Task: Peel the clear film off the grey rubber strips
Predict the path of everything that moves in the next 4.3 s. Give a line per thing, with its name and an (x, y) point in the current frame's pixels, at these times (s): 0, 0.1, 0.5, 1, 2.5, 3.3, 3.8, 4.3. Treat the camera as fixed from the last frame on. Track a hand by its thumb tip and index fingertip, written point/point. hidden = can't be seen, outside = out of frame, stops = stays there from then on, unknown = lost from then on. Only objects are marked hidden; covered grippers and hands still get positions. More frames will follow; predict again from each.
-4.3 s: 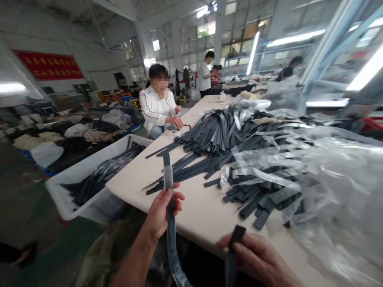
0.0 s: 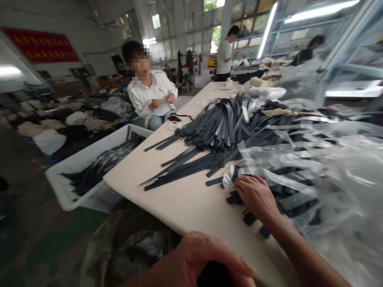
clear film sleeve: (228, 178) (228, 178) (228, 178) (228, 178) (228, 178) (213, 218) (193, 205) (176, 190)
right hand: (235, 185)/(233, 187) (234, 185)/(233, 188) (235, 188)/(233, 186) (235, 189)/(233, 185) (235, 187)/(232, 185) (240, 217)/(238, 221) (232, 212)/(228, 216) unknown

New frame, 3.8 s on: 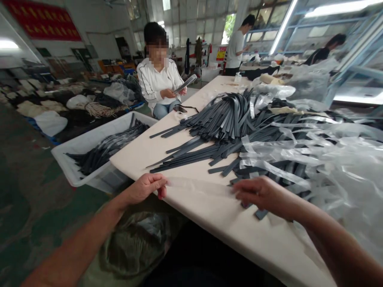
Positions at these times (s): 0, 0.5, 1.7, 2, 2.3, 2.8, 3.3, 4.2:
clear film sleeve: (197, 188) (181, 175) (188, 157) (189, 158) (170, 151) (137, 139) (149, 160) (155, 162)
grey rubber strip: hidden hidden hidden hidden hidden hidden (208, 173) (196, 173)
left hand: (167, 180)/(167, 190) (151, 140)/(149, 131) (214, 201)/(210, 196) (209, 201)/(204, 199) unknown

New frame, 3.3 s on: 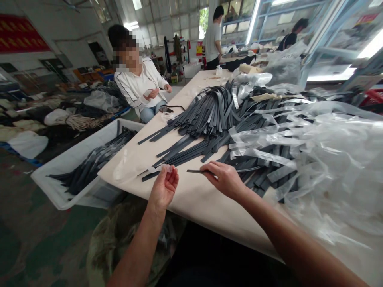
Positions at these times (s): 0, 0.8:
grey rubber strip: (199, 171) (187, 173)
left hand: (165, 168)/(168, 168) (172, 171)/(174, 173)
right hand: (205, 172)/(203, 173) (184, 172)/(185, 174)

